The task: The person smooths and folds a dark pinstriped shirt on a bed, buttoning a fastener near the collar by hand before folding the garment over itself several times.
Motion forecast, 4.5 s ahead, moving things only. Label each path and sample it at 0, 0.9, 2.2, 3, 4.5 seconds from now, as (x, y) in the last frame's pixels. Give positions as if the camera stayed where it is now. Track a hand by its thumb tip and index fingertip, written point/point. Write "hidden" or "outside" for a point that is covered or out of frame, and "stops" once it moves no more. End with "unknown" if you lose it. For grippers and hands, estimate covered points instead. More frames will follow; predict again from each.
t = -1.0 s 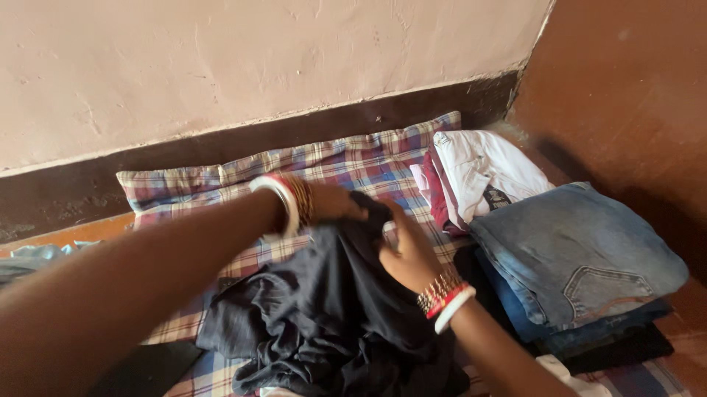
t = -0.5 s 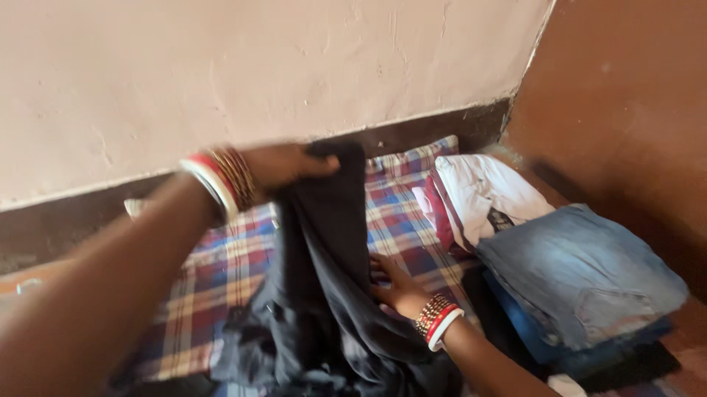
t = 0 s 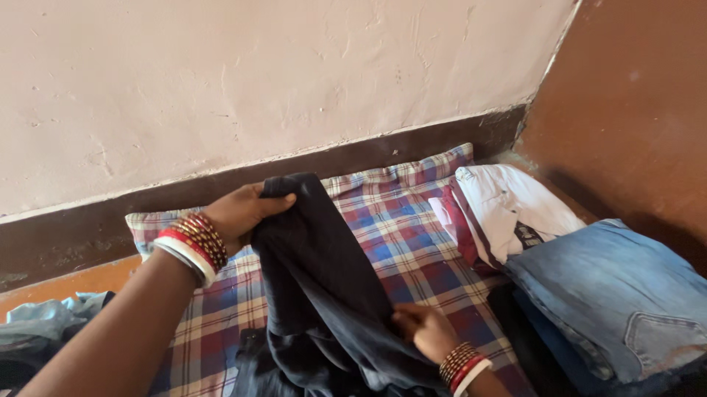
dark pinstriped shirt: (326, 309) (342, 332) (321, 328) (314, 334) (340, 312)
left hand: (296, 199)/(301, 199) (257, 242)/(237, 264) (311, 221)/(314, 216) (297, 233)/(301, 223) (355, 259)/(361, 232)
right hand: (399, 317)/(397, 314) (468, 281)/(469, 270) (368, 253)/(365, 234) (338, 287)/(337, 271) (390, 277)/(368, 256)

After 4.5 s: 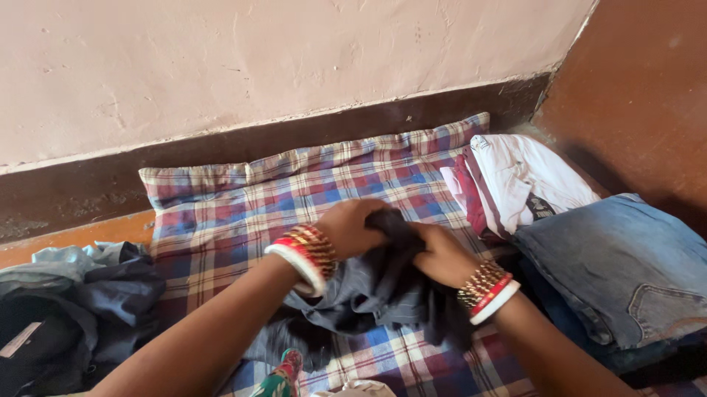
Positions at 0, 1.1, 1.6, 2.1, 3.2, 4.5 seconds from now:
dark pinstriped shirt: (365, 289) (383, 281) (357, 234) (337, 230) (362, 322) (351, 298)
left hand: (383, 237)/(387, 209) (382, 284)/(368, 250) (217, 195)/(223, 176) (179, 223)/(190, 204) (259, 344)/(260, 336) (213, 243)/(200, 238)
right hand: (416, 256)/(392, 233) (429, 262)/(403, 234) (512, 181)/(511, 174) (532, 219)/(522, 206) (463, 329)/(464, 329) (490, 197)/(487, 198)

